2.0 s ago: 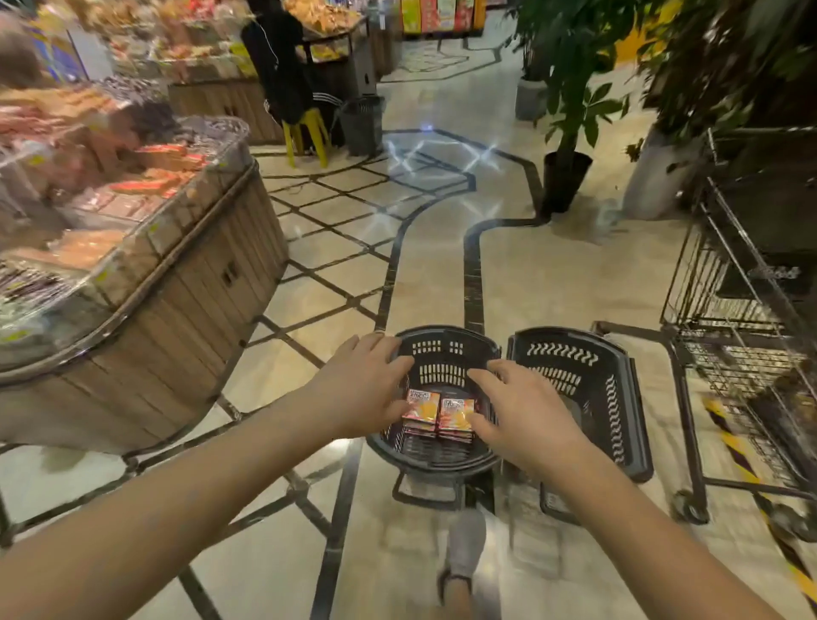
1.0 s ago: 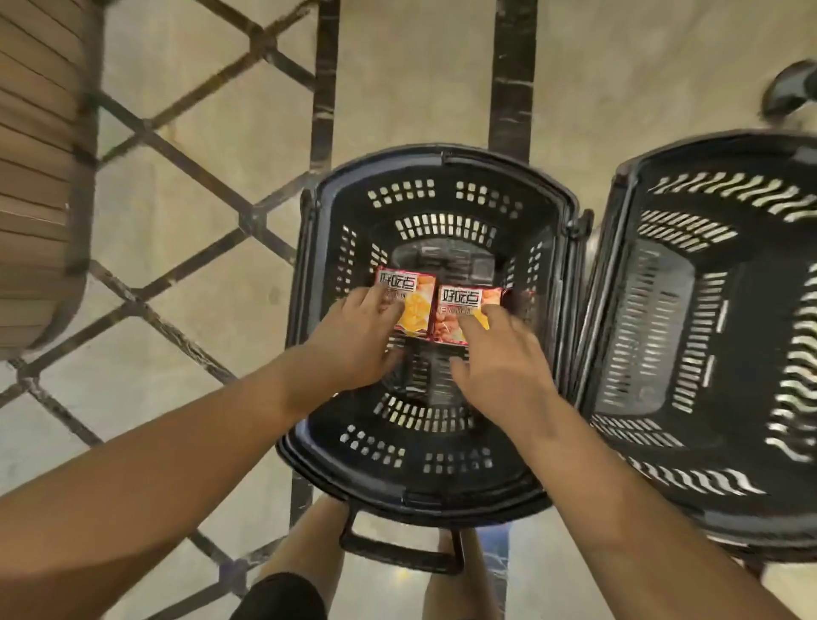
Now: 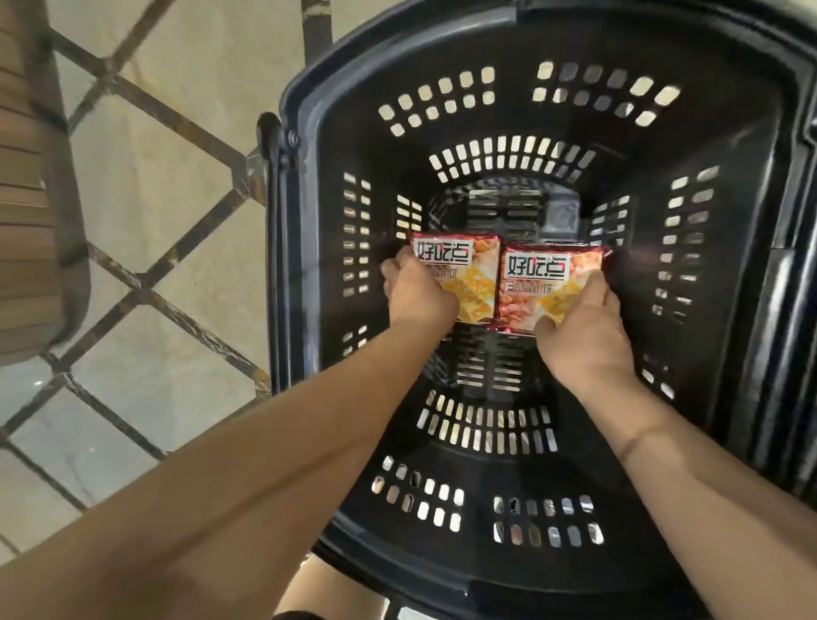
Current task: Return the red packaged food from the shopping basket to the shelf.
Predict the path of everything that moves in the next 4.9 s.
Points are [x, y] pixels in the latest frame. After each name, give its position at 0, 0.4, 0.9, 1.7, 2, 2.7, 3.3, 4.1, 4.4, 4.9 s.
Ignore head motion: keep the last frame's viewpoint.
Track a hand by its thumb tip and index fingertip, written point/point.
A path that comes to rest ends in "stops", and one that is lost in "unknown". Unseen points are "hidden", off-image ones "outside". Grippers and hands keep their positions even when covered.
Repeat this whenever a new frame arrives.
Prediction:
red biscuit packet: [456, 276] [460, 286] [472, 293] hidden hidden hidden hidden hidden hidden hidden
red biscuit packet: [549, 288] [548, 298] [569, 314] hidden hidden hidden hidden hidden hidden hidden
left hand: [439, 295]/[419, 257] [446, 299]/[426, 272] [461, 307]/[437, 266] unknown
right hand: [542, 319]/[596, 271] [560, 315]/[595, 306] [575, 314]/[612, 323] unknown

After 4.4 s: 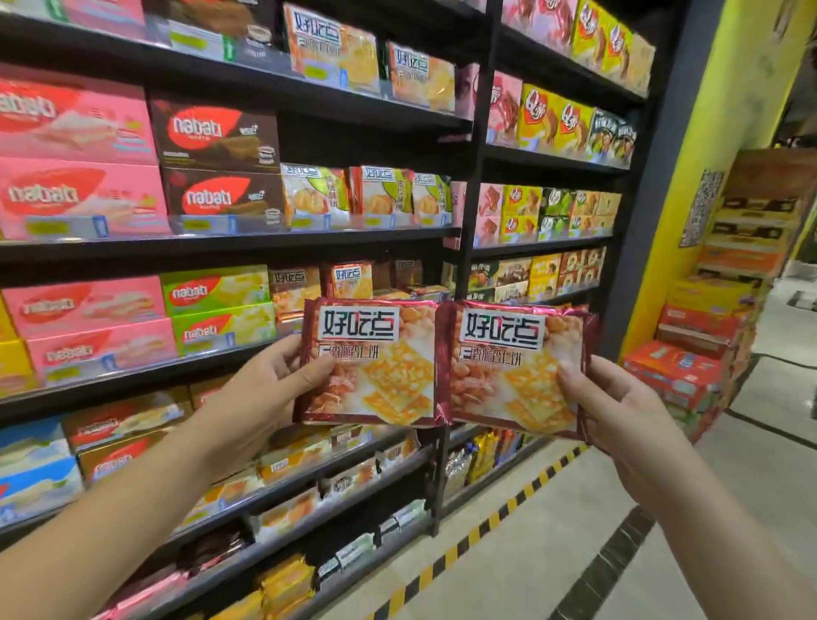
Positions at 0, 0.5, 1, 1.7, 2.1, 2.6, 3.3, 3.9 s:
red biscuit packet: [371, 363] [430, 294] [392, 277] [390, 271] [384, 268] [382, 270] [387, 271] [410, 266]
red biscuit packet: [517, 369] [518, 277] [454, 262] [434, 259] [402, 262] [388, 268] [388, 269] hidden
left hand: [336, 359]/[340, 334] [420, 287]/[403, 278] [386, 273]/[374, 267] [396, 264]/[372, 267] [382, 265]/[368, 262] [381, 266]/[365, 265] [383, 269]/[370, 267] [405, 264]/[393, 261]
right hand: [560, 364]/[545, 356] [528, 281]/[519, 279] [462, 265]/[458, 264] [438, 259]/[432, 257] [409, 266]/[410, 268] [396, 272]/[394, 274] [393, 279]/[398, 282] [431, 255]/[427, 257]

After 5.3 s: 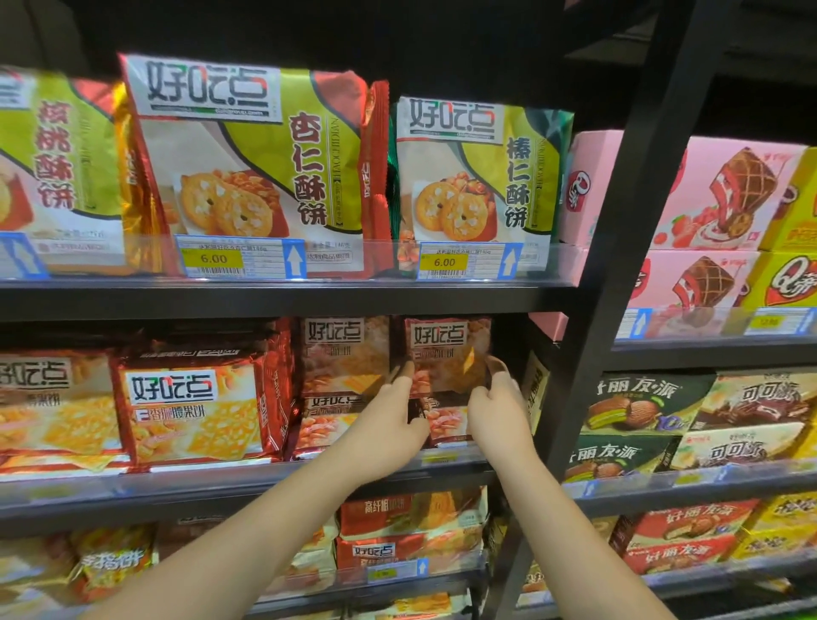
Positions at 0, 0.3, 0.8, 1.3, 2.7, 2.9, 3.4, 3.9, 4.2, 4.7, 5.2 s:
left hand: [423, 416]/[410, 354] [417, 417]/[413, 355] [401, 437]/[411, 370] outside unknown
right hand: [485, 383]/[491, 361] [483, 386]/[484, 374] [440, 402]/[450, 364] outside/[156, 586] unknown

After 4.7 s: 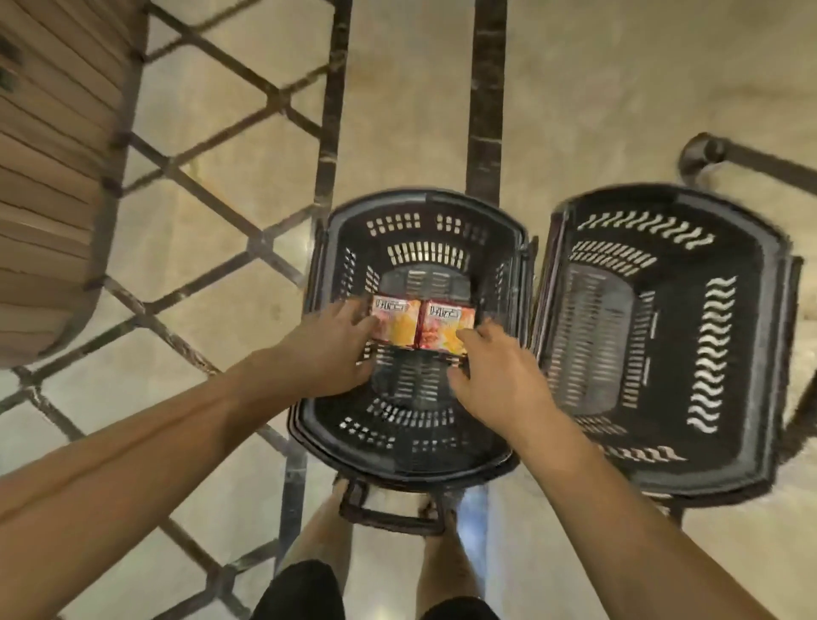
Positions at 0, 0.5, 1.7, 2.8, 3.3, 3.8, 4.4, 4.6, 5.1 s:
red biscuit packet: [396, 321] [396, 321] [399, 321] [395, 300] [371, 82] hidden hidden hidden hidden
red biscuit packet: [446, 327] [446, 327] [449, 327] [454, 313] [642, 153] hidden hidden hidden hidden
left hand: [382, 359]/[380, 312] [394, 346]/[388, 317] [394, 332]/[374, 318] [393, 304]/[373, 291] [289, 1]/[310, 29] unknown
right hand: [449, 364]/[461, 330] [435, 340]/[443, 320] [450, 339]/[472, 333] [453, 313]/[464, 311] [714, 168]/[701, 141] unknown

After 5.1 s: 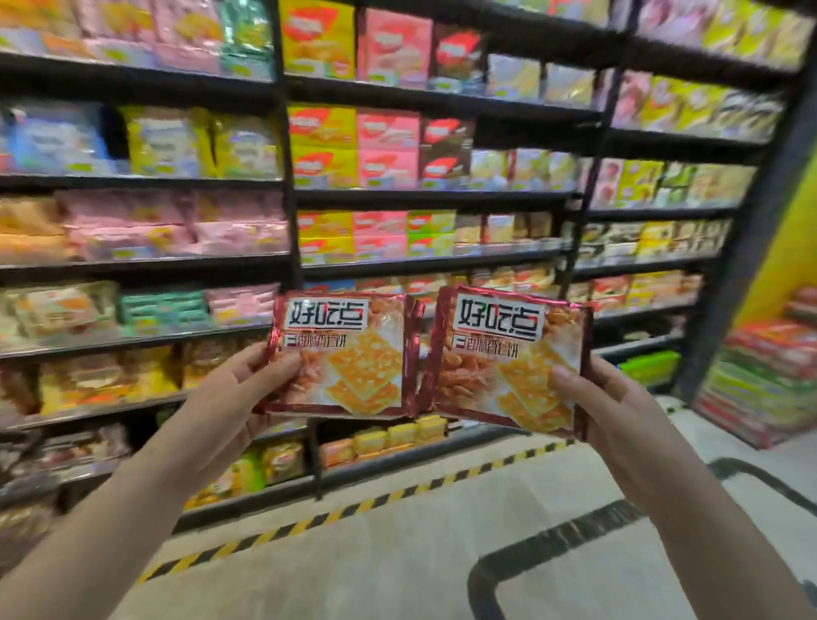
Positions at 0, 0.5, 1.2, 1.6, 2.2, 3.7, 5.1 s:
red biscuit packet: [341, 354] [519, 267] [571, 234] [562, 221] [537, 215] [539, 214] [555, 219]
red biscuit packet: [508, 362] [611, 271] [630, 233] [609, 218] [569, 212] [525, 227] [520, 226]
left hand: [301, 360]/[312, 350] [495, 267]/[495, 268] [557, 236]/[549, 235] [548, 224]/[542, 223] [526, 221]/[519, 219] [528, 220]/[518, 219] [551, 231]/[544, 222]
right hand: [550, 371]/[536, 354] [639, 285]/[632, 281] [641, 243]/[637, 241] [614, 224]/[611, 222] [573, 217]/[569, 217] [527, 230]/[529, 230] [560, 227]/[560, 219]

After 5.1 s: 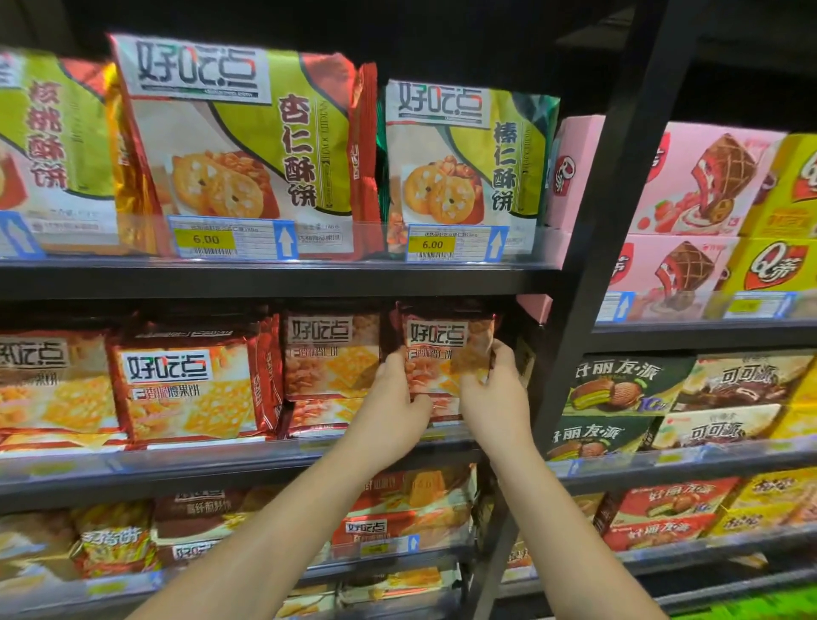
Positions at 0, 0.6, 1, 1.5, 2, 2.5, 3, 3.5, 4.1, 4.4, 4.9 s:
left hand: [428, 392]/[420, 348] [431, 400]/[423, 355] [409, 398]/[394, 336] [227, 489]/[212, 420] outside unknown
right hand: [472, 373]/[486, 338] [466, 376]/[491, 343] [457, 387]/[479, 347] [310, 446]/[305, 391] outside unknown

